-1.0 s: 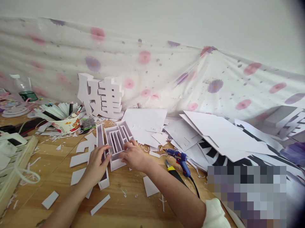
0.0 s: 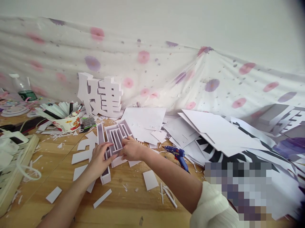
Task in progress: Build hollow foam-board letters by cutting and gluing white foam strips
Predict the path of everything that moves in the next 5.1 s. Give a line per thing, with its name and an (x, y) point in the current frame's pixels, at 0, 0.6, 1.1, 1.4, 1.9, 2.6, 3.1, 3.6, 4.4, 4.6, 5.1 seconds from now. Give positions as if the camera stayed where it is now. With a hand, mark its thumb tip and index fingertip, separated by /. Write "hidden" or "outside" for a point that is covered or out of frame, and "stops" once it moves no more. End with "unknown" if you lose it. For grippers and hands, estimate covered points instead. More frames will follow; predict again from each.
small white foam-board rectangle: (117, 155) (118, 155) (117, 159) (118, 160) (118, 156) (121, 141) (132, 142) (133, 148) stops
blue hot glue gun: (178, 153) (178, 153) (178, 153) (178, 153) (178, 153) (178, 153) (179, 148) (166, 146) (164, 146) (164, 147) (164, 150)
left hand: (115, 153)/(113, 145) (115, 152)/(113, 146) (115, 152)/(113, 146) (113, 152)/(114, 146) (118, 156)/(118, 155) (121, 142)/(117, 143) (131, 140)/(128, 145) (133, 144)/(129, 150) stops
right hand: (122, 158)/(120, 156) (122, 158)/(120, 157) (122, 158)/(121, 158) (123, 157)/(121, 158) (122, 158)/(120, 157) (179, 158)/(179, 159) (173, 152)/(175, 156) (161, 150)/(159, 156) (160, 150)/(162, 158) (160, 152)/(162, 159) (160, 154)/(163, 161)

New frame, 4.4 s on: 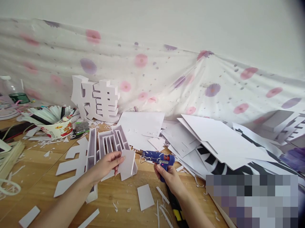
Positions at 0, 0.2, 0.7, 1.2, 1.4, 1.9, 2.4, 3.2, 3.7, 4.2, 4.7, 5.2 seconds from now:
small white foam-board rectangle: (127, 163) (127, 164) (127, 163) (126, 163) (126, 163) (125, 162) (126, 154) (134, 149) (133, 150) stops
blue hot glue gun: (161, 159) (161, 160) (160, 163) (160, 165) (159, 166) (158, 170) (164, 168) (168, 167) (166, 164) (164, 165) (162, 169) (158, 172)
left hand: (127, 158)/(123, 162) (127, 158)/(123, 162) (126, 158)/(123, 161) (126, 158)/(124, 161) (126, 157)/(124, 160) (125, 157)/(124, 160) (124, 155)/(125, 154) (128, 151)/(129, 151) (127, 152)/(128, 154) stops
right hand: (156, 165)/(159, 173) (156, 166)/(159, 173) (156, 169)/(160, 176) (157, 172)/(161, 179) (157, 174)/(161, 180) (157, 178)/(157, 180) (162, 175)/(158, 178) (160, 170)/(158, 172) (159, 167)/(156, 168) (157, 169)/(153, 168) (155, 172)/(152, 171) (151, 179)/(150, 176)

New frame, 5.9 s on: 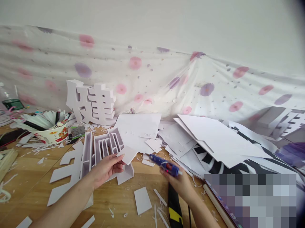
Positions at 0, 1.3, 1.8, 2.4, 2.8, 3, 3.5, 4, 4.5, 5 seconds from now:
small white foam-board rectangle: (128, 155) (128, 155) (129, 156) (123, 176) (113, 174) (108, 174) (106, 178) stops
blue hot glue gun: (166, 165) (182, 168) stops
left hand: (125, 156)/(124, 159) (126, 158)/(125, 159) (128, 158)/(127, 160) (118, 184)/(113, 186) (103, 160)/(105, 160) (98, 162)/(102, 158) (98, 167)/(104, 158) stops
right hand: (161, 169)/(162, 167) (231, 196)/(221, 181) (220, 183)/(213, 169) (124, 181)/(117, 159) (122, 168)/(116, 168) (119, 169)/(117, 171) (116, 171)/(113, 175) (113, 172)/(111, 175) stops

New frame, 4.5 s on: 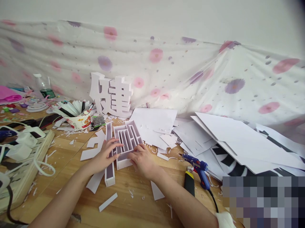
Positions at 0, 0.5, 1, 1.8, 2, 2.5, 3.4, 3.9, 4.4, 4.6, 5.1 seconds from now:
left hand: (119, 153)/(123, 148) (119, 153)/(123, 147) (121, 157)/(124, 147) (121, 157)/(124, 147) (121, 157)/(124, 147) (122, 157)/(124, 147) (121, 158)/(124, 147) stops
right hand: (132, 159)/(130, 161) (132, 159)/(130, 162) (132, 159)/(127, 160) (131, 159)/(127, 160) (132, 158)/(127, 160) (131, 159)/(127, 161) (131, 159)/(126, 160) (131, 160)/(126, 160) (123, 168)/(126, 160) (120, 169)/(125, 160) (132, 159)/(128, 156)

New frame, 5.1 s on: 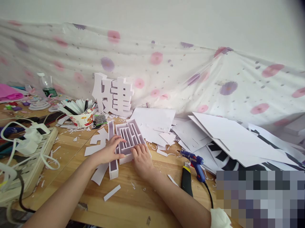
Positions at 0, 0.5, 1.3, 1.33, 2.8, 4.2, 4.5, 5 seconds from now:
right hand: (134, 155)/(130, 152) (138, 156)/(136, 155) (130, 157)/(130, 156) (130, 157)/(130, 157) outside (275, 227)/(256, 205) (263, 217)/(249, 200) (250, 201)/(243, 190)

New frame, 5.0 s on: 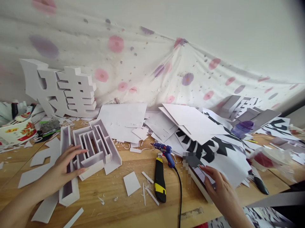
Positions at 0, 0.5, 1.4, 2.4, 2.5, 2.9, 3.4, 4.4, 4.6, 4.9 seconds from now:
left hand: (84, 164)/(86, 152) (83, 165)/(86, 152) (115, 155)/(116, 147) (129, 189)/(130, 197) (128, 189)/(130, 195) (121, 184)/(123, 187) (74, 165)/(70, 151) (82, 163)/(62, 149) stops
right hand: (205, 175)/(201, 166) (208, 178)/(204, 171) (168, 176)/(166, 180) (129, 190)/(134, 177) (129, 189)/(133, 178) (134, 181)/(133, 182) (99, 167)/(98, 163) (93, 171)/(97, 170) stops

